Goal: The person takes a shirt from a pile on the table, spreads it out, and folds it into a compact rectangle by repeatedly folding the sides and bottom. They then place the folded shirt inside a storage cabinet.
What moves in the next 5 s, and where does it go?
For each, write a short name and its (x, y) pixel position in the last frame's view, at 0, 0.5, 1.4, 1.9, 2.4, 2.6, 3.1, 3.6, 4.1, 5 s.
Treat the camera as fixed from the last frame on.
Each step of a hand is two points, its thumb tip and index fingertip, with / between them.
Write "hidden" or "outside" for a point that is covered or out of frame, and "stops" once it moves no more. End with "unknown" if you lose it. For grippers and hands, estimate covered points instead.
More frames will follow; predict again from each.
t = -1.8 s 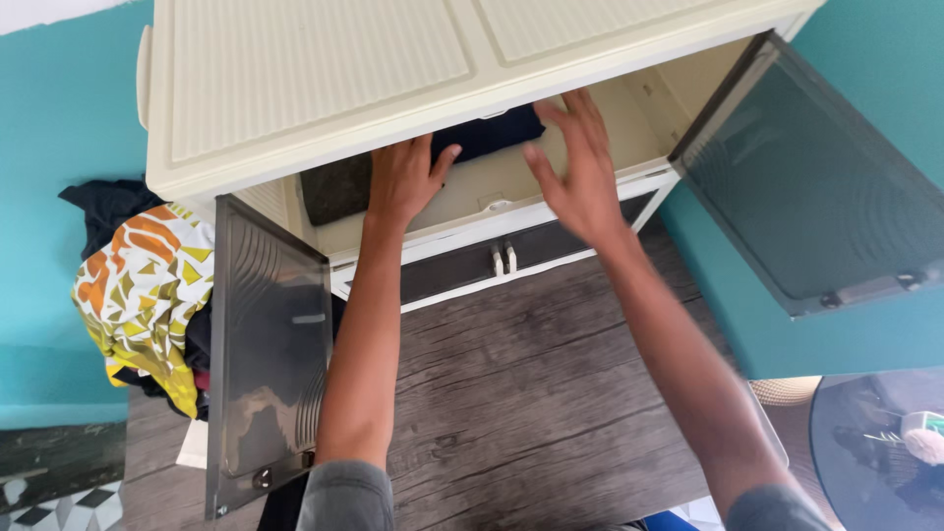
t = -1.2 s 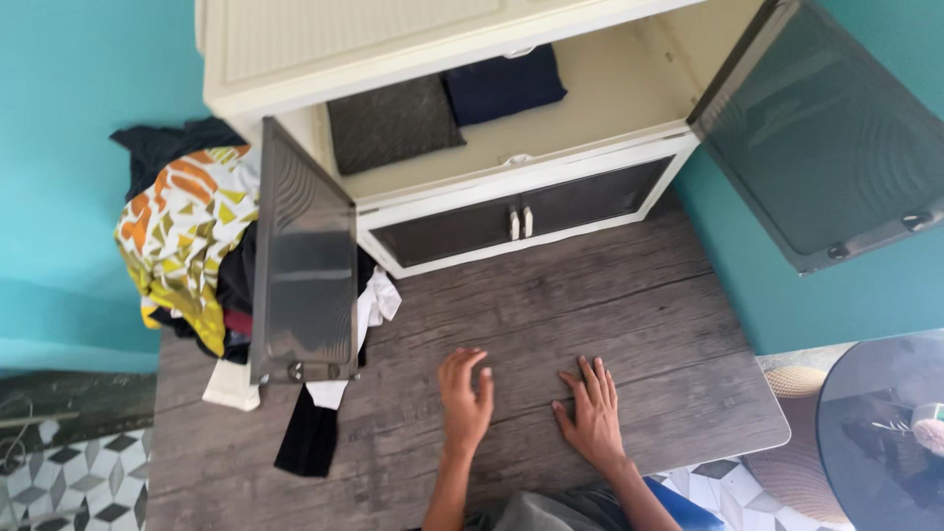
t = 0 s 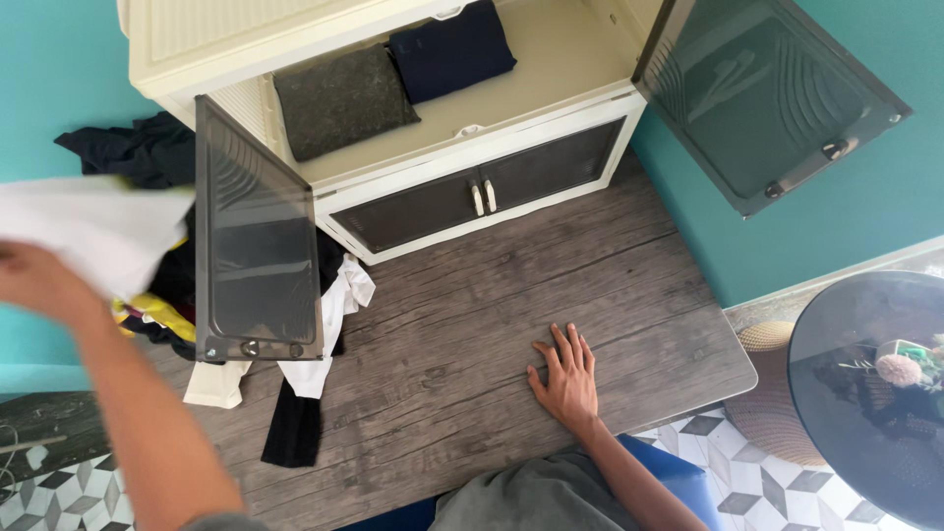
white and yellow patterned shirt: (155, 334) (198, 528) (548, 316) (526, 344) (522, 337) (523, 343) (537, 310) (551, 407) (506, 285) (523, 358)
right hand: (530, 368)/(539, 341) (528, 365)/(535, 337) (706, 301)/(712, 282) (677, 360)/(687, 343) (604, 276)/(613, 239) (610, 286)/(611, 257) (748, 252)/(750, 243) (859, 312)/(863, 301) (853, 130)/(856, 121) (737, 419)/(729, 406)

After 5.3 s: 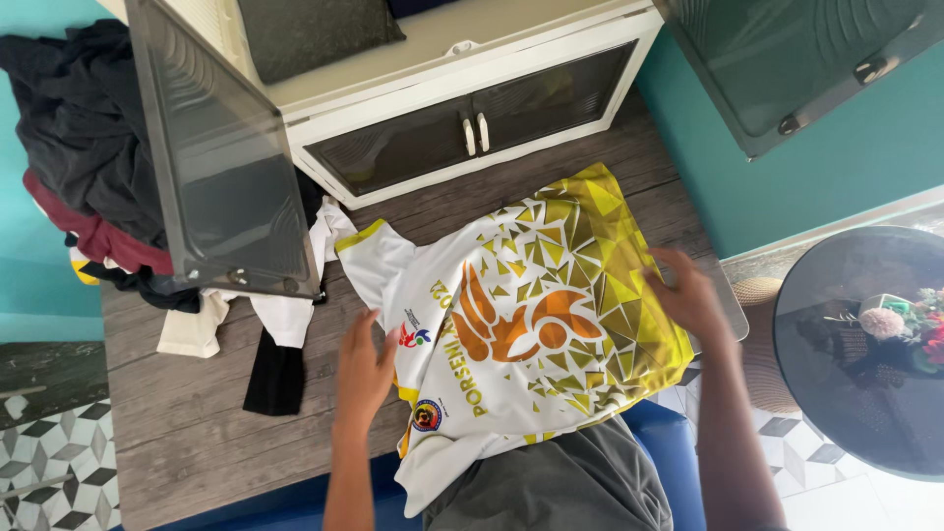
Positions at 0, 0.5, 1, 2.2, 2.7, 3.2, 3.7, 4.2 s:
white and yellow patterned shirt: (519, 317) (518, 314) (533, 306) (539, 321) (535, 308) (540, 314) (540, 311) (530, 296)
left hand: (397, 335)/(374, 313) (423, 258)/(391, 238) (446, 268)/(415, 240) (386, 227)/(373, 220) (391, 244)/(380, 234) (402, 276)/(385, 270) (406, 276)/(386, 260) (419, 248)/(388, 221)
right hand: (643, 273)/(650, 251) (579, 219)/(591, 191) (589, 221)/(603, 189) (437, 217)/(443, 201) (446, 210)/(444, 208) (463, 249)/(471, 240) (516, 236)/(528, 218) (583, 200)/(599, 172)

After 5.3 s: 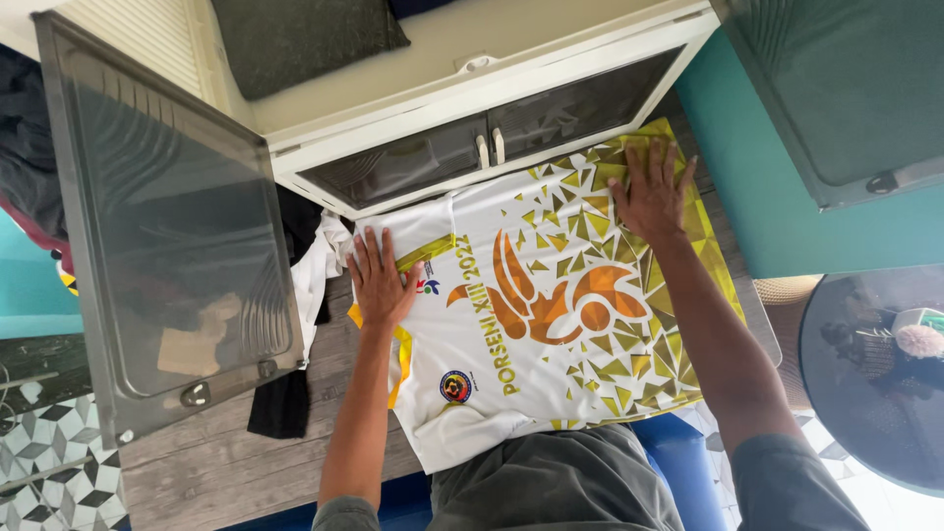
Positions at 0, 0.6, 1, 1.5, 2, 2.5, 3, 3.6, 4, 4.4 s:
left hand: (421, 265)/(383, 230) (483, 343)/(450, 305) (480, 344)/(447, 306) (479, 346)/(444, 307) (460, 459)/(449, 422) (442, 427)/(428, 395) (422, 390)/(414, 363) (414, 390)/(405, 370) (407, 315)/(395, 296) (396, 272)/(388, 258)
right hand: (610, 182)/(630, 145) (574, 314)/(579, 275) (651, 302)/(661, 262) (696, 324)/(715, 291) (519, 436)/(508, 409) (496, 413)/(497, 395) (482, 383)/(483, 344) (577, 378)/(578, 362) (560, 319)/(564, 301) (447, 265)/(449, 232)

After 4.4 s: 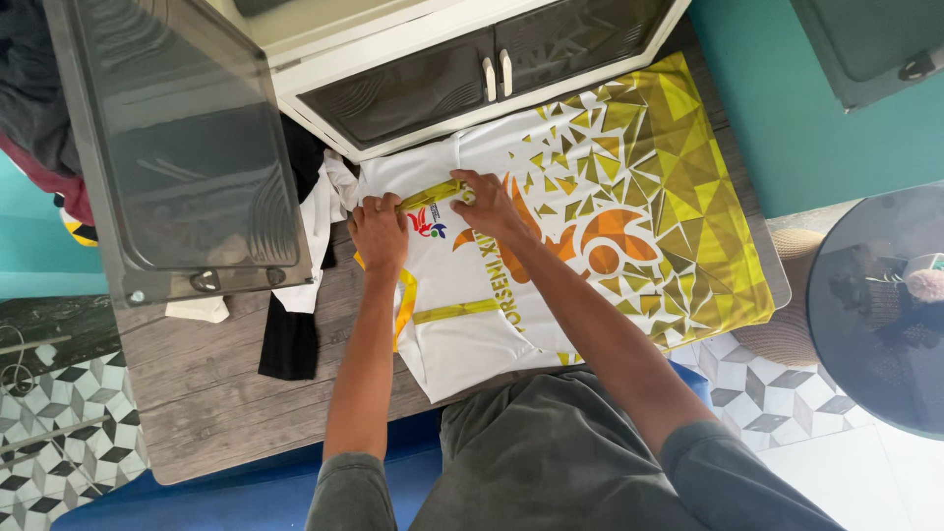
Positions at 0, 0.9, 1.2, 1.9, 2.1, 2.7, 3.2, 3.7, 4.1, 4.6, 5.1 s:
white and yellow patterned shirt: (561, 229) (563, 227) (564, 230) (562, 242) (564, 243) (563, 239) (554, 251) (552, 251) (553, 250) (554, 236) (563, 225)
left hand: (402, 215)/(395, 200) (395, 214)/(394, 207) (390, 208)/(390, 201) (409, 272)/(394, 254) (413, 291)/(399, 267) (382, 208)/(374, 225) (368, 216)/(370, 225) (367, 217)/(367, 228) (366, 214)/(361, 226) (376, 190)/(368, 196) (430, 256)/(415, 239)
right hand: (454, 205)/(456, 173) (461, 196)/(454, 188) (461, 196)/(455, 188) (479, 260)/(476, 254) (481, 269)/(481, 264) (594, 179)/(613, 154) (669, 88)/(668, 61) (687, 109)/(689, 103) (686, 115)/(699, 103) (685, 99)/(701, 79) (545, 246)/(540, 236)

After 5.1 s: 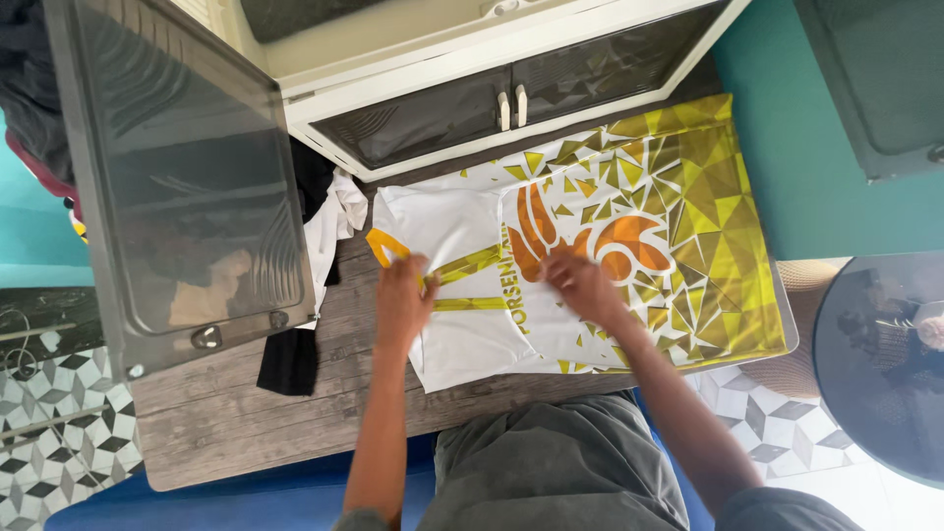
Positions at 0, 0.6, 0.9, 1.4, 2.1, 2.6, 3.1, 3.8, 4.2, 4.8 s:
white and yellow patterned shirt: (572, 254) (571, 250) (570, 242) (574, 242) (570, 234) (570, 231) (572, 226) (568, 234) (562, 258) (565, 272)
left hand: (435, 277)/(421, 259) (422, 295)/(413, 295) (419, 288)/(407, 287) (432, 349)/(412, 329) (425, 345)/(411, 333) (439, 273)/(427, 263) (429, 267)/(414, 256) (433, 362)/(429, 349) (413, 390)/(417, 380) (402, 397)/(403, 388)
right hand: (553, 274)/(548, 263) (499, 296)/(513, 284) (495, 278)/(508, 262) (532, 308)/(539, 289) (766, 340)/(771, 322) (767, 322)/(775, 304) (757, 293)/(776, 283) (736, 326)/(744, 316) (746, 350)/(752, 341) (761, 356)/(764, 351)

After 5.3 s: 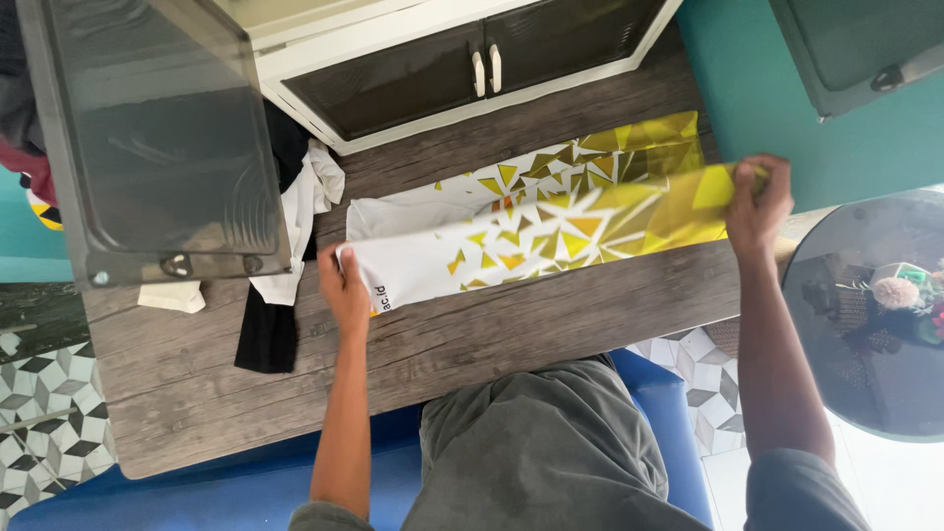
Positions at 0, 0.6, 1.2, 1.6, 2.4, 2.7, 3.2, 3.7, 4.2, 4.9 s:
white and yellow patterned shirt: (538, 229) (521, 216) (522, 210) (533, 208) (546, 260) (546, 256) (542, 255) (543, 255) (539, 262) (546, 252)
left hand: (347, 252)/(345, 247) (344, 211)/(339, 216) (380, 230)/(360, 215) (406, 249)/(371, 226) (413, 297)/(385, 271) (414, 294)/(379, 268) (413, 292)/(378, 265) (412, 292)/(378, 266) (409, 292)/(375, 265) (435, 273)/(406, 243)
right hand: (746, 168)/(750, 166) (664, 126)/(680, 122) (581, 183)/(598, 160) (637, 181)/(658, 148) (442, 313)/(451, 264) (429, 306)/(432, 257) (596, 217)/(609, 179) (631, 207)/(651, 167) (655, 238)/(674, 202) (512, 244)/(521, 202)

